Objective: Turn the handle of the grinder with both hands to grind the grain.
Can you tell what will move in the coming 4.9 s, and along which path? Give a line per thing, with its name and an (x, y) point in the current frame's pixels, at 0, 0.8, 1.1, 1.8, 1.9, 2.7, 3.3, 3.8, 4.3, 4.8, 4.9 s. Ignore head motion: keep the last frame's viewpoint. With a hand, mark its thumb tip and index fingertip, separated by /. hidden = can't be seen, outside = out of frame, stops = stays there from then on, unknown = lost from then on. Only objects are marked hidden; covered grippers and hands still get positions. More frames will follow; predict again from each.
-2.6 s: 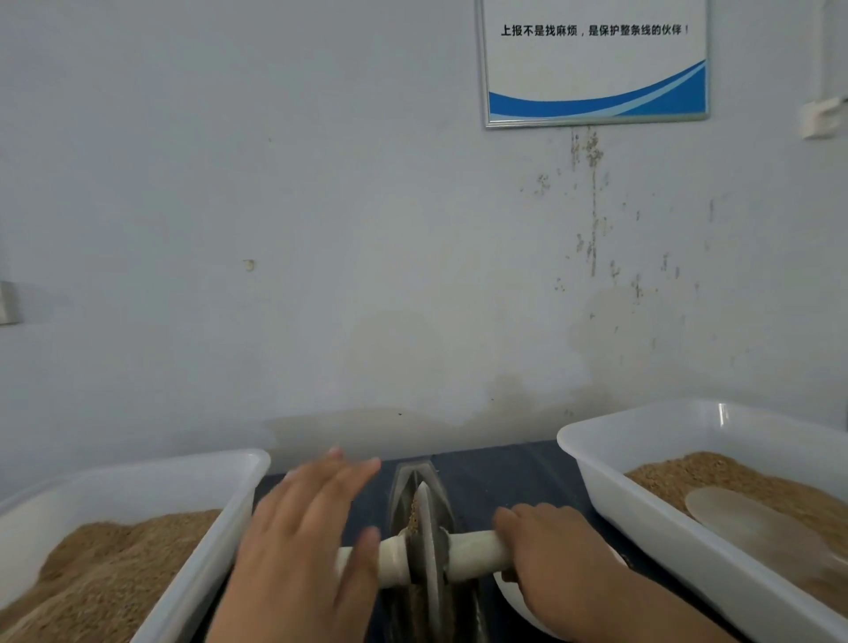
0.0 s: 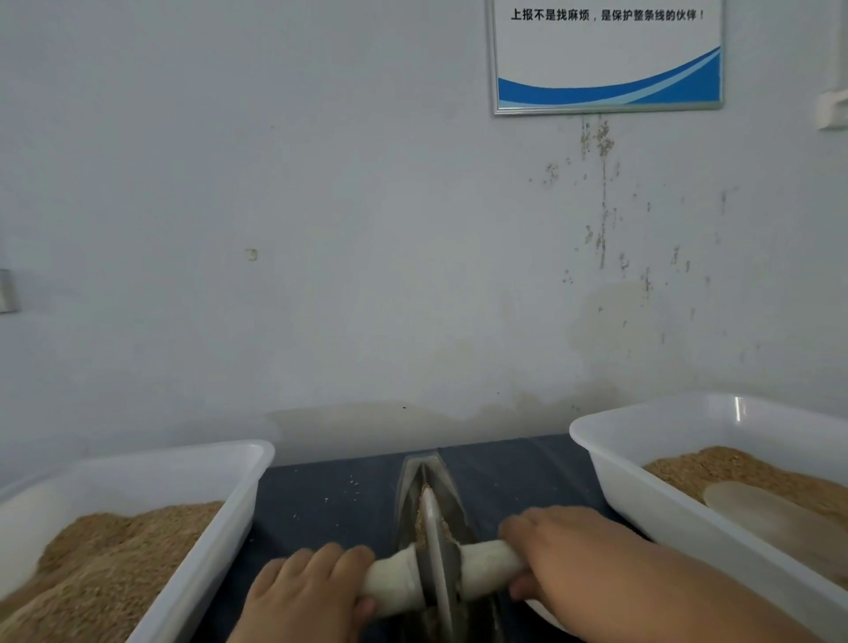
metal grinding wheel with white handles: (440, 574) (446, 586) (438, 532) (441, 582) (441, 560) (437, 581) (446, 570) (436, 525) (452, 588) (436, 526) (440, 532)
left hand: (377, 630)/(384, 574) outside/(372, 613) (363, 578)/(369, 526) outside/(387, 582) (374, 625)/(375, 568) (403, 602)/(399, 534) outside/(389, 600) (384, 564)/(369, 497) (368, 589)/(390, 556) (366, 551)/(364, 493) (372, 555)/(374, 511)
right hand: (499, 578)/(504, 546) (511, 599)/(526, 573) (492, 526)/(479, 492) (523, 594)/(515, 565) (512, 563)/(508, 547) (517, 563)/(509, 536) (509, 594)/(516, 564) (495, 532)/(486, 497) (511, 604)/(525, 595) (488, 526)/(484, 493) (488, 537)/(484, 503)

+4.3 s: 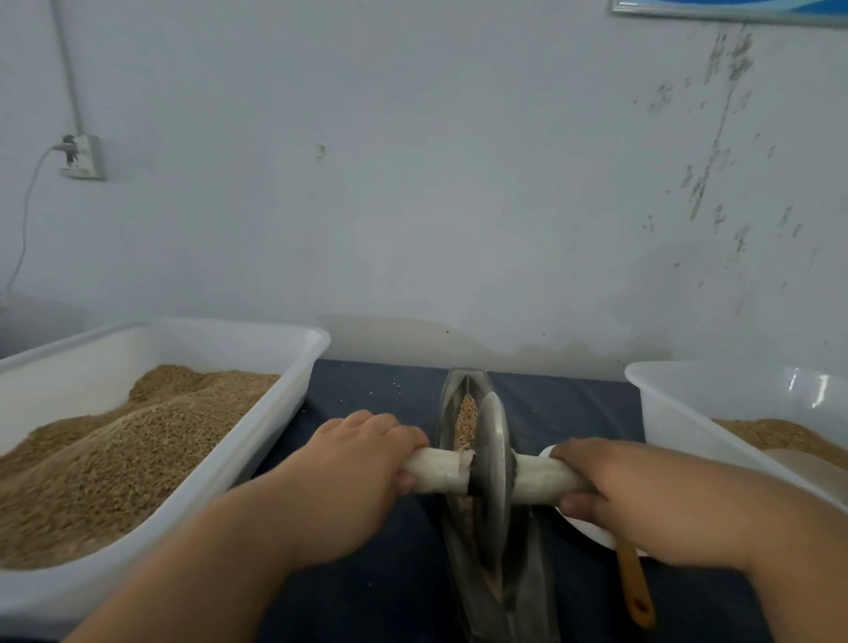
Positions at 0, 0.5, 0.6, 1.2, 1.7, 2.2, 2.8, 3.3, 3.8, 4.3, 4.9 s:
metal grinding wheel with white handles: (493, 475) (478, 427) (481, 433) (488, 449) (494, 463) (482, 434) (493, 472) (486, 444) (487, 446) (490, 462) (477, 430)
left hand: (416, 459)/(438, 437) (411, 433)/(415, 385) (417, 437)/(422, 403) (420, 441)/(429, 415) (421, 459)/(433, 427) (416, 446)/(421, 394) (415, 463)/(429, 440) (419, 448)/(428, 413) (419, 446)/(425, 414) (421, 456)/(431, 425) (415, 441)/(422, 406)
right hand: (548, 500)/(562, 496) (529, 437)/(528, 409) (527, 446)/(527, 417) (544, 459)/(552, 467) (547, 497)/(566, 487) (527, 449)/(536, 426) (554, 502)/(569, 496) (530, 466)/(536, 445) (536, 464)/(542, 450) (537, 489)/(567, 484) (526, 439)/(532, 419)

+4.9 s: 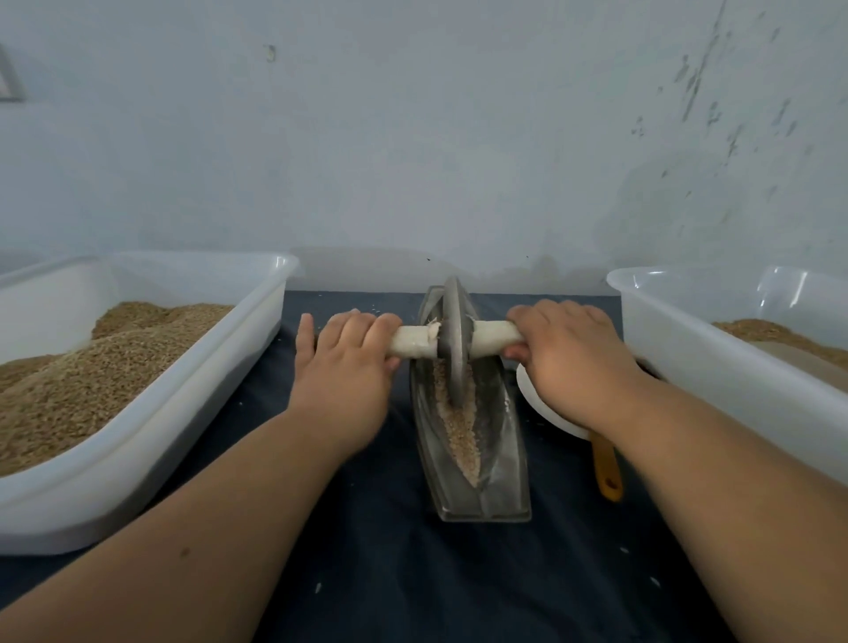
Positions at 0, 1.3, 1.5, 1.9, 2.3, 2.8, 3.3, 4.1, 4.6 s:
metal grinding wheel with white handles: (454, 339) (474, 384) (463, 350) (467, 358) (464, 363) (463, 342) (453, 305) (462, 323) (464, 316)
left hand: (392, 354)/(398, 320) (392, 381)/(402, 357) (393, 359)/(396, 315) (396, 353)/(399, 335) (384, 367)/(392, 338) (359, 356)/(355, 305) (353, 311)/(373, 257) (387, 336)/(380, 303) (377, 317)/(370, 303)
right hand: (504, 344)/(511, 327) (544, 410)/(563, 404) (515, 363)/(521, 352) (511, 386)/(531, 368) (516, 370)/(519, 367) (530, 367)/(531, 314) (524, 310)/(523, 277) (525, 341)/(518, 292) (532, 329)/(518, 303)

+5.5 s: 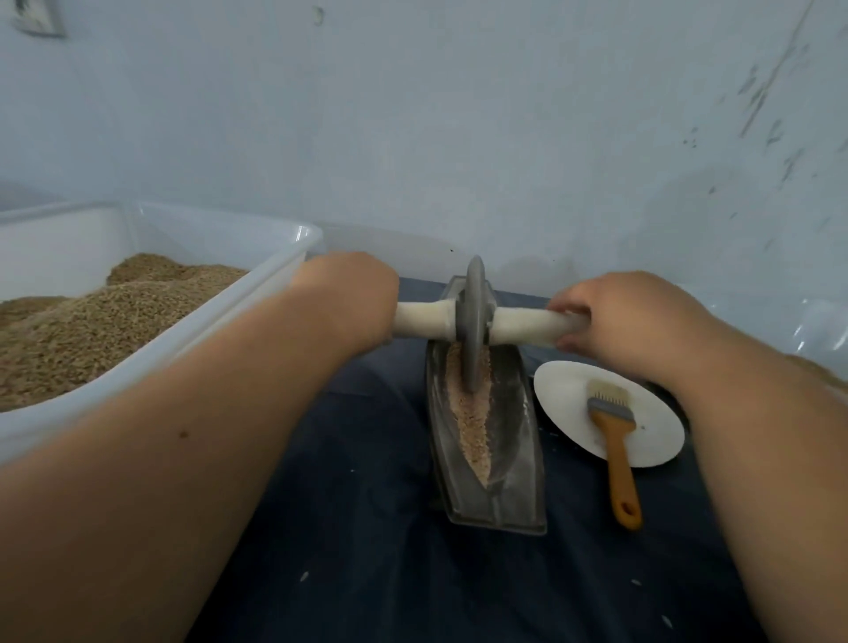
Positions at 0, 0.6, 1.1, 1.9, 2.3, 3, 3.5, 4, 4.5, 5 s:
metal grinding wheel with white handles: (474, 322) (488, 309) (482, 363) (479, 328) (484, 332) (481, 346) (481, 302) (480, 318) (483, 331) (486, 301)
left hand: (390, 331)/(378, 309) (388, 302)/(392, 295) (378, 381)/(367, 337) (391, 328)/(384, 306) (387, 319)/(387, 306) (389, 344)/(389, 313) (395, 296)/(404, 285) (390, 307)/(402, 295) (422, 322)/(408, 304) (418, 294)/(430, 249)
right hand: (557, 341)/(541, 316) (571, 334)/(561, 319) (588, 405)/(593, 385) (570, 360)/(562, 344) (573, 358)/(542, 332) (555, 372)/(544, 352) (548, 324)/(535, 287) (564, 340)/(538, 312) (553, 360)/(545, 343) (558, 331)/(546, 299)

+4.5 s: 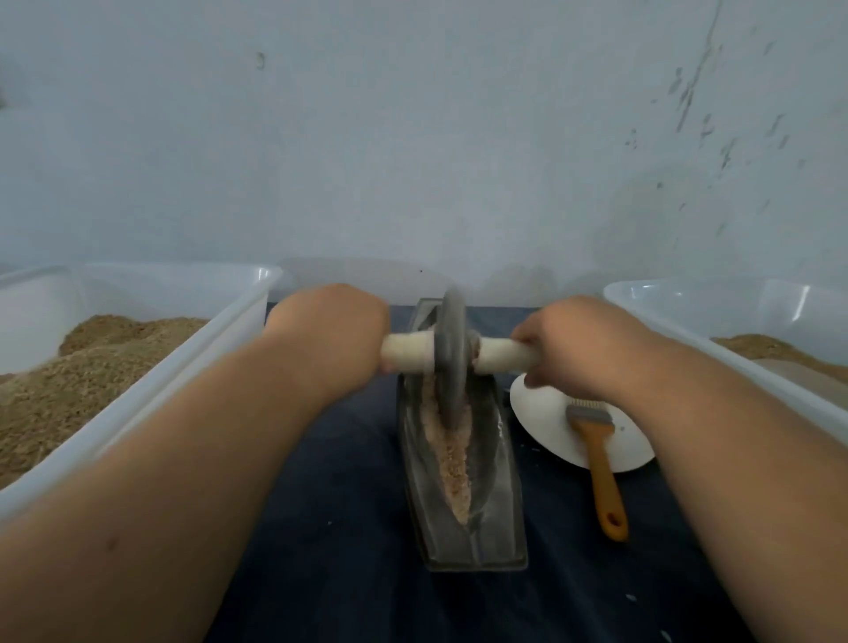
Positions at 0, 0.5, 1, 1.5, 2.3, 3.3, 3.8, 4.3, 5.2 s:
metal grinding wheel with white handles: (452, 353) (453, 322) (452, 371) (444, 323) (433, 331) (450, 355) (446, 324) (450, 369) (451, 355)
left hand: (389, 352)/(373, 335) (383, 324)/(390, 277) (366, 375)/(372, 350) (374, 335)/(380, 307) (382, 340)/(382, 309) (377, 354)/(382, 347) (379, 333)/(389, 313) (373, 354)/(383, 343) (374, 355)/(386, 339)
right hand: (525, 373)/(515, 357) (528, 342)/(512, 312) (534, 387)/(543, 371) (521, 334)/(511, 314) (496, 335)/(476, 299) (528, 362)/(516, 359) (517, 332)/(501, 280) (545, 366)/(531, 368) (540, 364)/(534, 358)

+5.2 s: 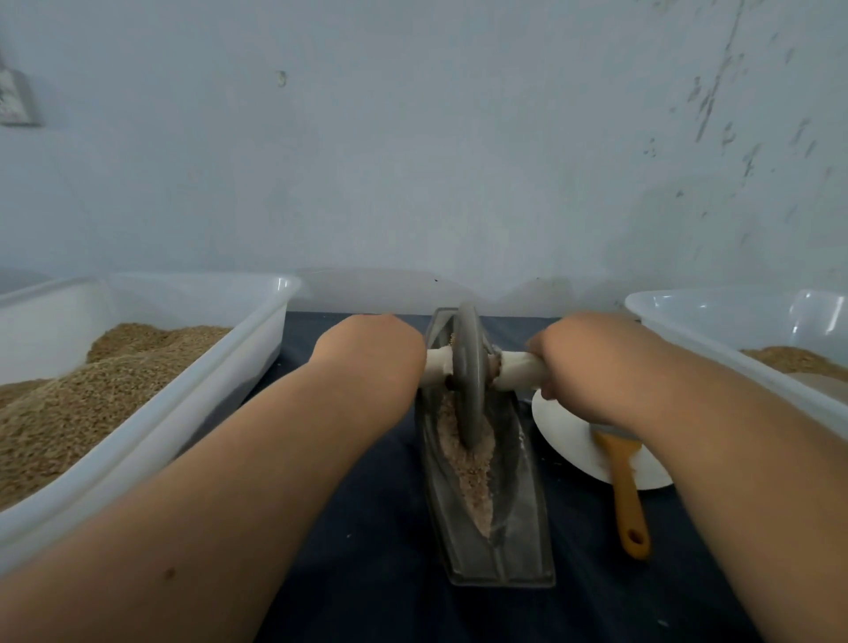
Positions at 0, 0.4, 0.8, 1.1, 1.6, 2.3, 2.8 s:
metal grinding wheel with white handles: (469, 367) (472, 332) (467, 370) (453, 330) (468, 377) (471, 356) (469, 341)
left hand: (392, 366)/(404, 350) (401, 331)/(411, 305) (381, 363)/(388, 352) (372, 355)/(387, 335) (384, 394)/(371, 366) (380, 352)/(387, 340) (382, 347)/(407, 317)
right hand: (561, 376)/(554, 370) (542, 352)/(513, 315) (546, 387)/(552, 382) (535, 331)/(520, 293) (553, 388)/(532, 367) (546, 374)/(535, 359) (554, 357)/(524, 329)

